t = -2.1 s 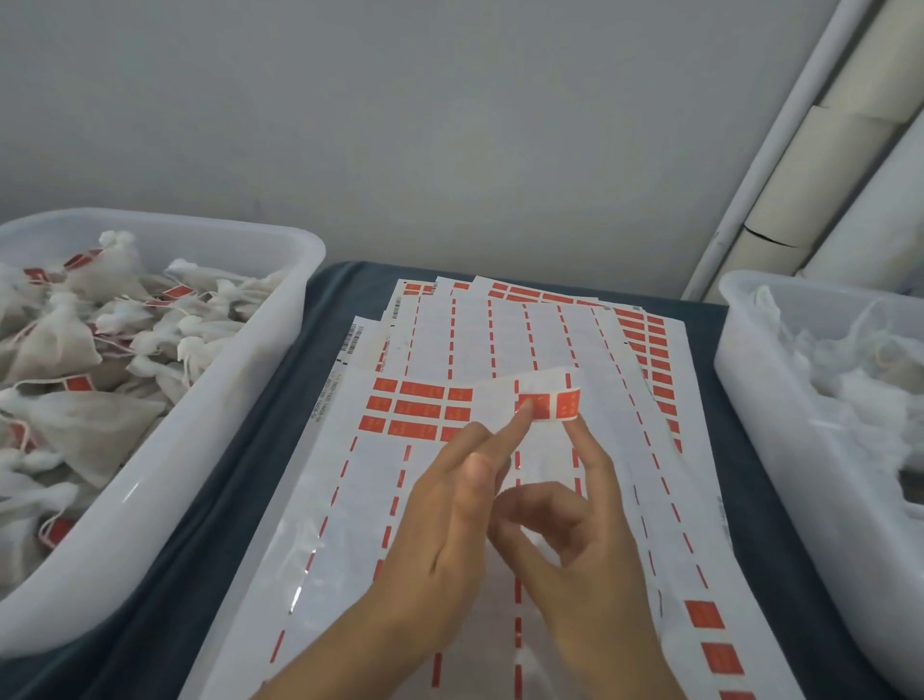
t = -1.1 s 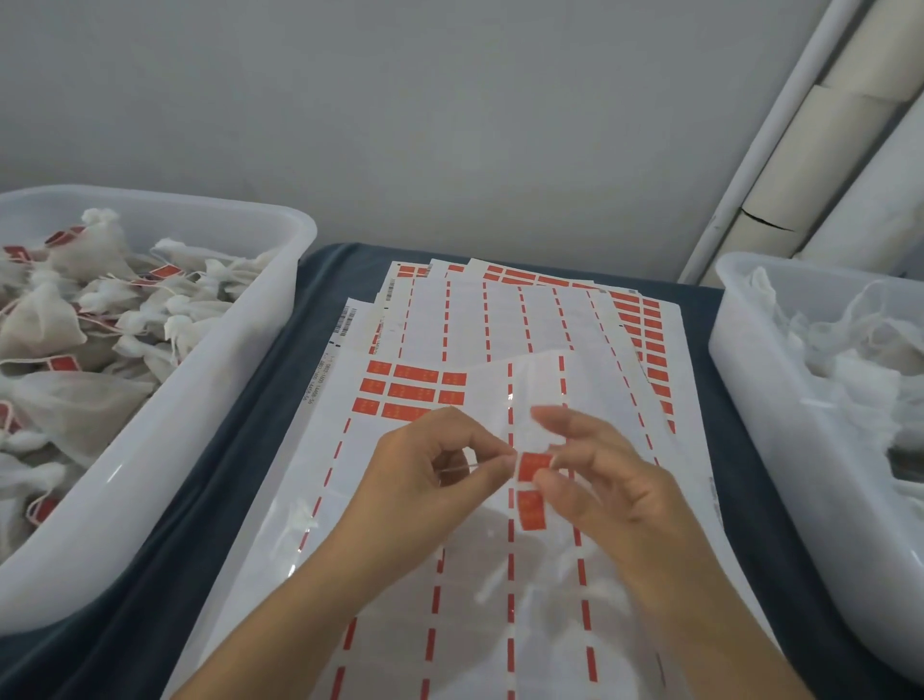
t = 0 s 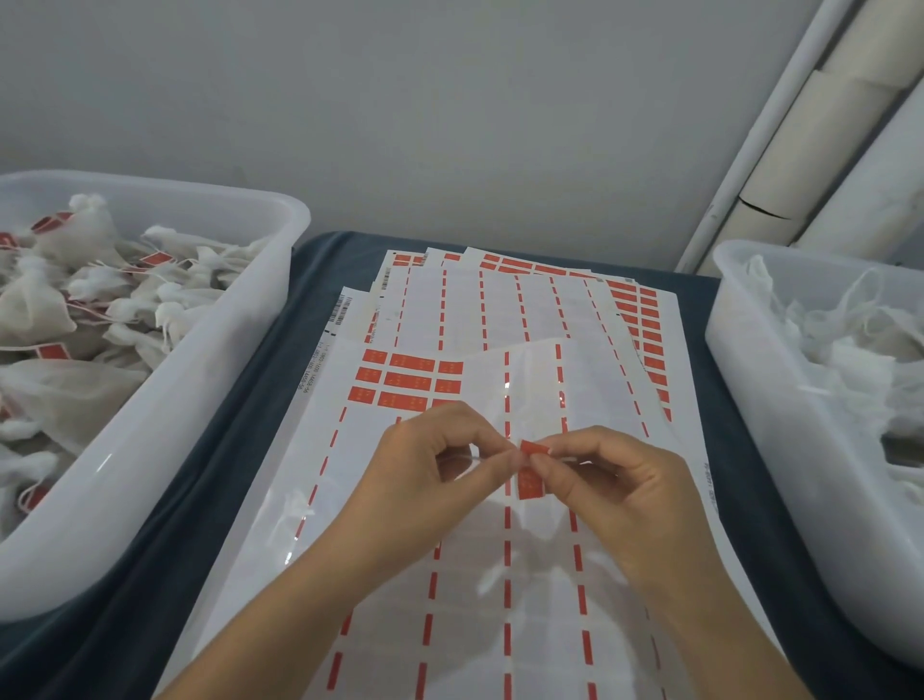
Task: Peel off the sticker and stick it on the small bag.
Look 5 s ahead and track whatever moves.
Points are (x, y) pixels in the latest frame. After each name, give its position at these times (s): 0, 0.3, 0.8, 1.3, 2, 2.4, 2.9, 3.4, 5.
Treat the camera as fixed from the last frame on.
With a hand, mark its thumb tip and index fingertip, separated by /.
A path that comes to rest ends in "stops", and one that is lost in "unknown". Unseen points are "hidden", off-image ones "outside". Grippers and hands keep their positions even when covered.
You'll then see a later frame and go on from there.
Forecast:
red folding sticker: (531, 471) (508, 429) (533, 445) (535, 445) (537, 452) (534, 438) (537, 439) (541, 439) hidden
small white drawstring bag: hidden (426, 522) hidden hidden hidden hidden (461, 552) (461, 556) (125, 252)
left hand: (535, 457)/(536, 462) (510, 426)/(513, 433) (529, 442)/(535, 441) (531, 445)/(536, 446) (547, 461)/(542, 412) (529, 445)/(536, 421) (525, 441)/(538, 425) (529, 446)/(543, 432) unknown
right hand: (533, 471)/(528, 450) (567, 423)/(584, 360) (559, 447)/(534, 426) (561, 445)/(544, 421) (562, 449)/(547, 447) (567, 428)/(582, 411) (563, 462)/(537, 432) (561, 457)/(543, 439) unknown

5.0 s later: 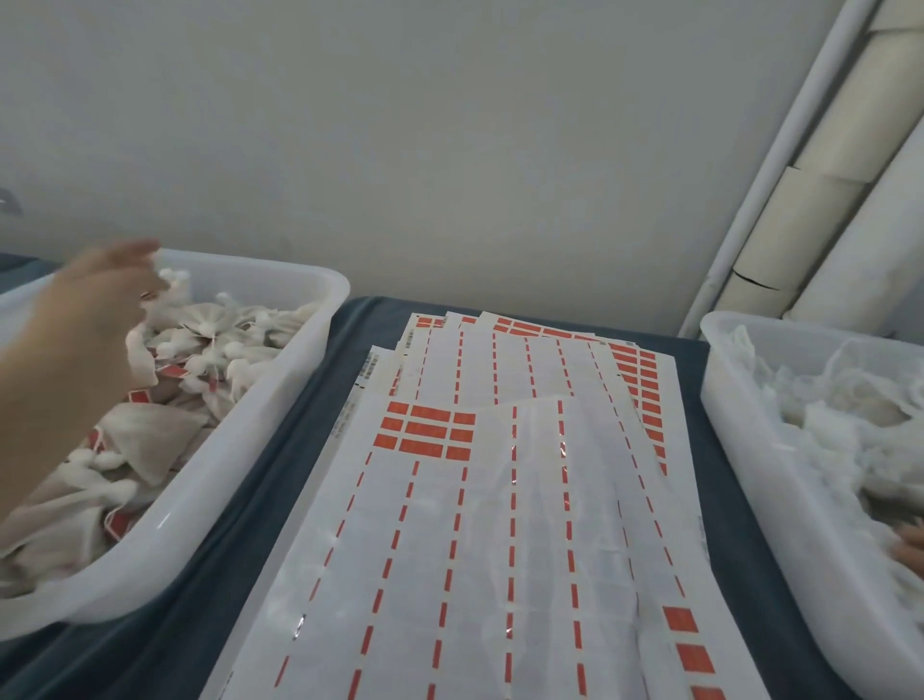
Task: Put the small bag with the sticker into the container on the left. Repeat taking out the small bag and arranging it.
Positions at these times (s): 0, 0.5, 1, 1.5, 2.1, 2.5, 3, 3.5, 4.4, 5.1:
small white drawstring bag: hidden hidden hidden (514, 485) (511, 479) (525, 515) (516, 514) (443, 446) (534, 525) (529, 523)

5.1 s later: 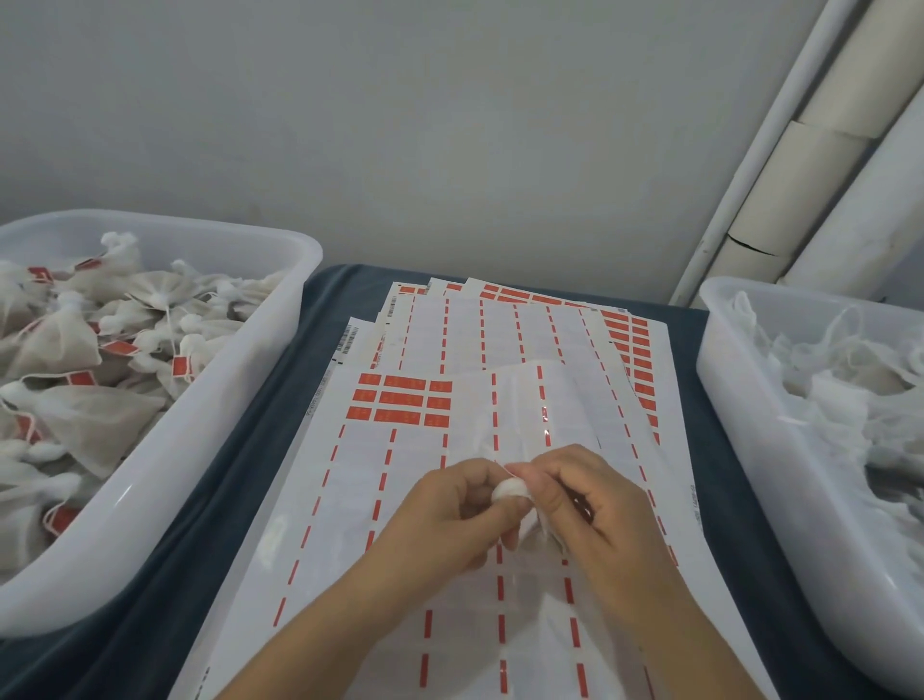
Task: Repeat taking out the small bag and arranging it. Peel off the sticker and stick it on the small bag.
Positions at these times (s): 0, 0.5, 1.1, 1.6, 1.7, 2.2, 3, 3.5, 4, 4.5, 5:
small white drawstring bag: (524, 509) (536, 504) (556, 561) (564, 562) (566, 558) (535, 516) (467, 524) (428, 490) hidden hidden hidden
red folding sticker: (429, 385) (429, 385) (429, 385) (429, 385) (429, 385) (429, 385) (429, 385) (429, 385) (426, 339) (409, 344) (406, 345)
white sheet of red stickers: (450, 537) (450, 537) (450, 537) (450, 537) (450, 537) (450, 537) (450, 537) (450, 537) (422, 492) (427, 498) (435, 504)
left hand: (532, 492)/(534, 500) (516, 481)/(507, 445) (511, 465)/(513, 448) (519, 474)/(518, 455) (524, 474)/(521, 455) (509, 460)/(514, 474) (388, 387)/(424, 407) (429, 399)/(415, 375) (448, 389)/(426, 340) (426, 390)/(419, 373) (420, 383)/(417, 362)
right hand: (522, 477)/(501, 478) (522, 501)/(506, 478) (525, 488)/(512, 520) (526, 480)/(537, 526) (529, 471)/(531, 515) (527, 473)/(498, 481) (500, 454)/(486, 418) (432, 376)/(446, 376) (437, 364)/(429, 362) (410, 364)/(413, 349) (406, 359)/(407, 345)

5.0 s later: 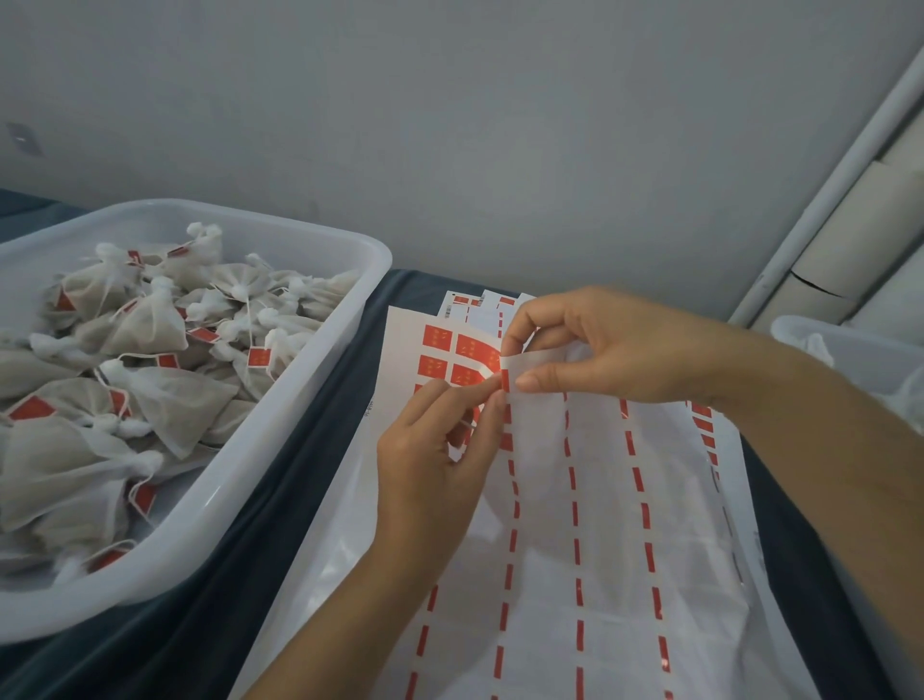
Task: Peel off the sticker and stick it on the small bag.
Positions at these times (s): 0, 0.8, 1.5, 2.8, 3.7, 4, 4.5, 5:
small white drawstring bag: hidden hidden hidden (489, 506) (526, 504) (531, 509) (534, 513) (529, 559)
red folding sticker: (495, 362) (493, 365) (493, 365) (638, 414) (614, 510) (610, 523) (616, 523) (599, 489)
white sheet of red stickers: (520, 527) (519, 529) (543, 576) stops
left hand: (504, 401)/(499, 379) (499, 399)/(493, 376) (499, 398)/(482, 393) (582, 489)/(611, 418) (590, 487)/(614, 492) (598, 497)/(622, 508) (603, 496)/(619, 531) (597, 484)/(596, 489)
right hand: (495, 376)/(500, 363) (502, 375)/(505, 362) (507, 322)/(522, 359) (556, 539)/(605, 449) (636, 515)/(607, 489) (616, 519)/(605, 510) (617, 522)/(613, 514) (692, 470)/(662, 433)

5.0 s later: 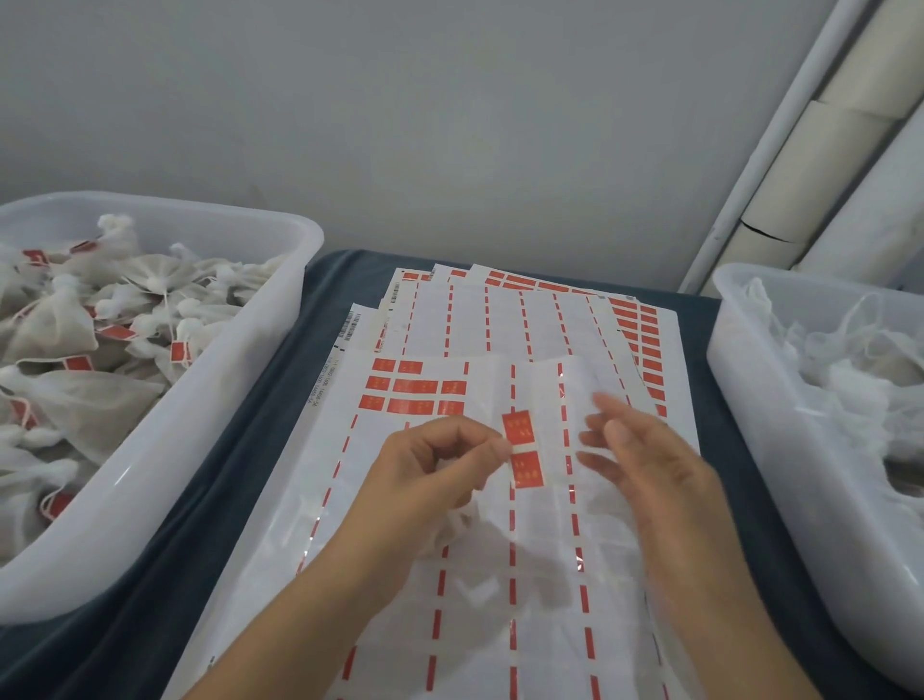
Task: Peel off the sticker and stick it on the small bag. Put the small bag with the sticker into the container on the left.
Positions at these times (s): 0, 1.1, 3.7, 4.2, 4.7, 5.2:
small white drawstring bag: (453, 525) hidden hidden (163, 306) stops
red folding sticker: (523, 449) (544, 471) hidden (61, 317) stops
small white drawstring bag: hidden hidden hidden hidden (535, 502) (502, 494)
left hand: (515, 444)/(523, 449) (555, 471)/(549, 434) unknown
right hand: (612, 420)/(591, 387) (563, 444)/(579, 461) unknown

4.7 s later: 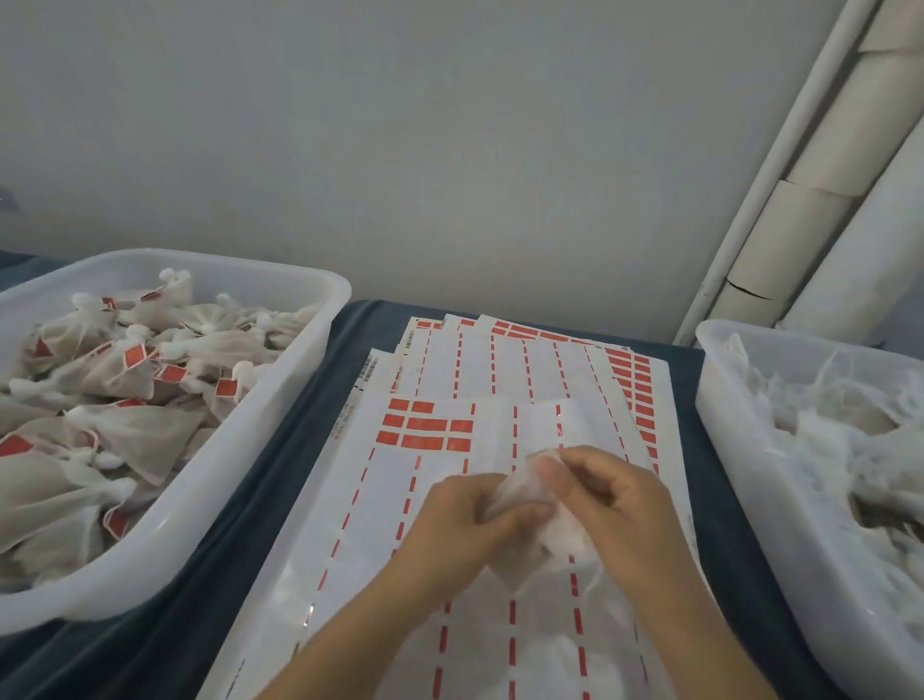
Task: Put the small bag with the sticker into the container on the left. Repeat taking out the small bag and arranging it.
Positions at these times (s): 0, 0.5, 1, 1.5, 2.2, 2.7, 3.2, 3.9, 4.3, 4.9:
small white drawstring bag: (531, 522) (503, 516) (512, 517) (476, 481) (528, 558) (560, 574) (546, 572) (561, 570) (560, 583) (556, 546)
left hand: (557, 493)/(558, 515) (538, 480)/(525, 464) (540, 484)/(542, 468) (472, 451)/(520, 484) (556, 566)/(535, 590) (549, 543)/(554, 552) (543, 524)/(552, 550) (518, 496)/(506, 484) (517, 485)/(510, 479) (519, 494)/(522, 509)
right hand: (544, 465)/(528, 455) (567, 479)/(557, 483) (631, 462)/(616, 466) (482, 575)/(481, 589) (535, 502)/(526, 508) (524, 503)/(526, 494) (533, 509)/(508, 509) (530, 521)/(516, 536) (505, 518)/(499, 552) (539, 498)/(516, 494)

